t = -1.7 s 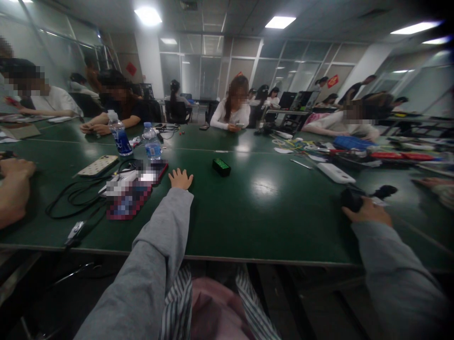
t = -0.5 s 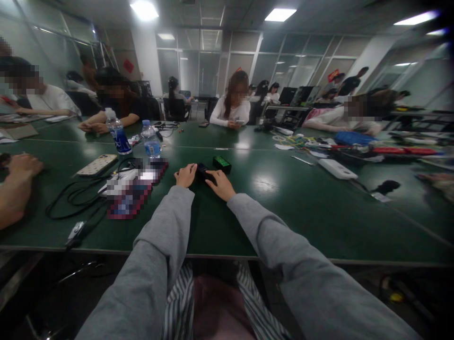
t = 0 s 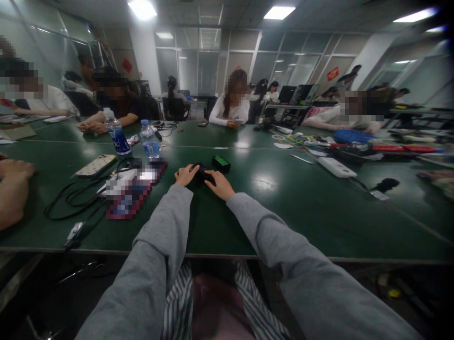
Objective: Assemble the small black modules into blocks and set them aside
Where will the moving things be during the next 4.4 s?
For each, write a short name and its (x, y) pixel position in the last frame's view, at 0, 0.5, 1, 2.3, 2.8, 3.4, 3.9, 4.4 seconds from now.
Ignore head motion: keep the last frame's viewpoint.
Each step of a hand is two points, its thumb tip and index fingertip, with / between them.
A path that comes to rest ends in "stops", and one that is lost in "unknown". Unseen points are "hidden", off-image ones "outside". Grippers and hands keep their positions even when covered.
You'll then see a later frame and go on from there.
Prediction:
left hand: (199, 166)/(196, 168) (198, 167)/(194, 167) (204, 167)/(200, 159) (203, 168)/(202, 164) stops
right hand: (206, 182)/(206, 172) (207, 182)/(205, 172) (207, 178)/(213, 167) (206, 184)/(208, 170) (208, 182)/(212, 167) (201, 188)/(203, 169) (201, 190)/(202, 174) (201, 190)/(201, 176)

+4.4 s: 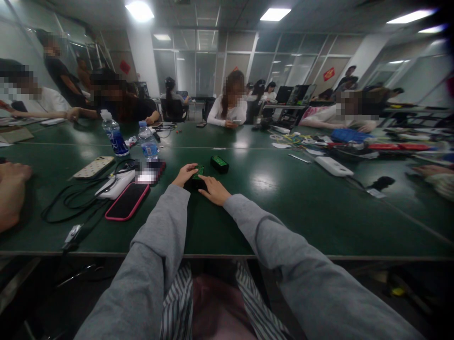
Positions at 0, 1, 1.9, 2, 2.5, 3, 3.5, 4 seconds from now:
right hand: (199, 190)/(199, 176) (200, 189)/(199, 175) (203, 183)/(198, 176) (203, 184)/(198, 175) (203, 185)/(202, 171) (210, 180)/(211, 165) (218, 176)/(220, 163) (211, 181)/(211, 167)

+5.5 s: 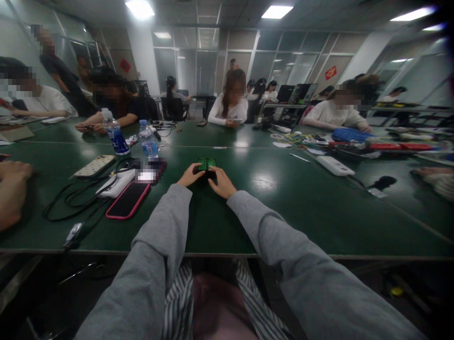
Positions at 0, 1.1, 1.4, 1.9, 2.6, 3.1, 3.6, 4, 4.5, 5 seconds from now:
black box shell with green label: (211, 167) (211, 167) (211, 166) (211, 166) (212, 167) (216, 166) (219, 166) stops
right hand: (210, 180)/(209, 166) (209, 181)/(208, 167) (208, 183)/(206, 168) (207, 182)/(205, 169) (214, 177)/(212, 166) (217, 173)/(218, 164) (218, 172)/(225, 163) (223, 172)/(229, 165) (225, 174)/(228, 163) (218, 173)/(228, 163)

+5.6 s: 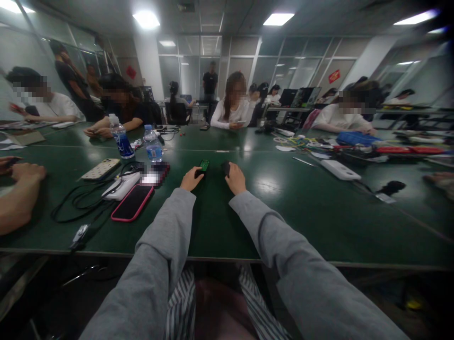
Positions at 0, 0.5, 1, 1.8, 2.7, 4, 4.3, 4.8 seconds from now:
black box shell with green label: (203, 168) (203, 169) (203, 168) (206, 162) (216, 168) (211, 171) stops
left hand: (203, 175)/(202, 169) (203, 175)/(202, 169) (209, 176)/(202, 169) (198, 162)/(199, 165) (209, 170)/(210, 175) (210, 172)/(211, 168) (207, 171)/(207, 167) (214, 177)/(208, 167)
right hand: (229, 175)/(229, 163) (219, 177)/(221, 166) (227, 175)/(226, 165) (218, 170)/(222, 161) (215, 168)/(216, 167) (215, 170)/(216, 166) (211, 172)/(213, 165) (229, 170)/(237, 160)

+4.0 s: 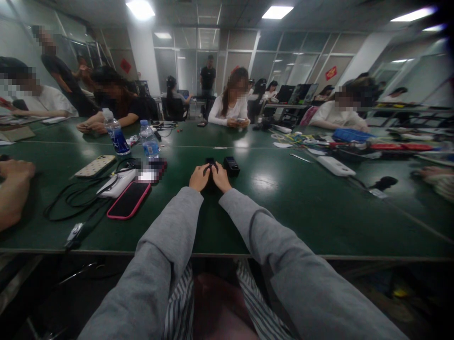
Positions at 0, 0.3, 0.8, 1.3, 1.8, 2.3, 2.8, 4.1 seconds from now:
black box shell with green label: (231, 166) (231, 166) (230, 165) (220, 167) stops
right hand: (213, 167)/(215, 162) (210, 168)/(211, 162) (228, 167)/(236, 156) (218, 174)/(226, 162) stops

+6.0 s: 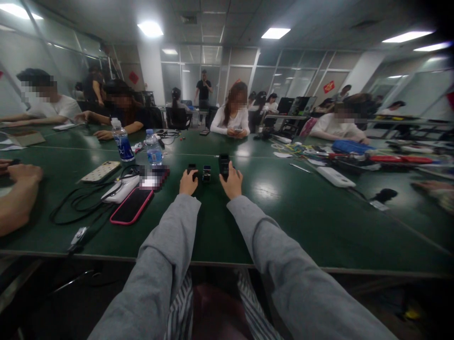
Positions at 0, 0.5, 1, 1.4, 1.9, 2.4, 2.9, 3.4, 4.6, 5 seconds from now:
black box shell with green label: (224, 165) (219, 174) stops
left hand: (197, 178)/(197, 171) (198, 178)/(197, 169) (199, 177)/(202, 169) (198, 177)/(200, 170) (207, 180)/(211, 176) (194, 178)/(200, 170) (196, 179)/(202, 172) (202, 177)/(203, 172) stops
right hand: (223, 175)/(231, 162) (219, 178)/(224, 170) (235, 172)/(237, 163) (228, 174)/(230, 165) (221, 179)/(219, 172) (233, 174)/(231, 167) stops

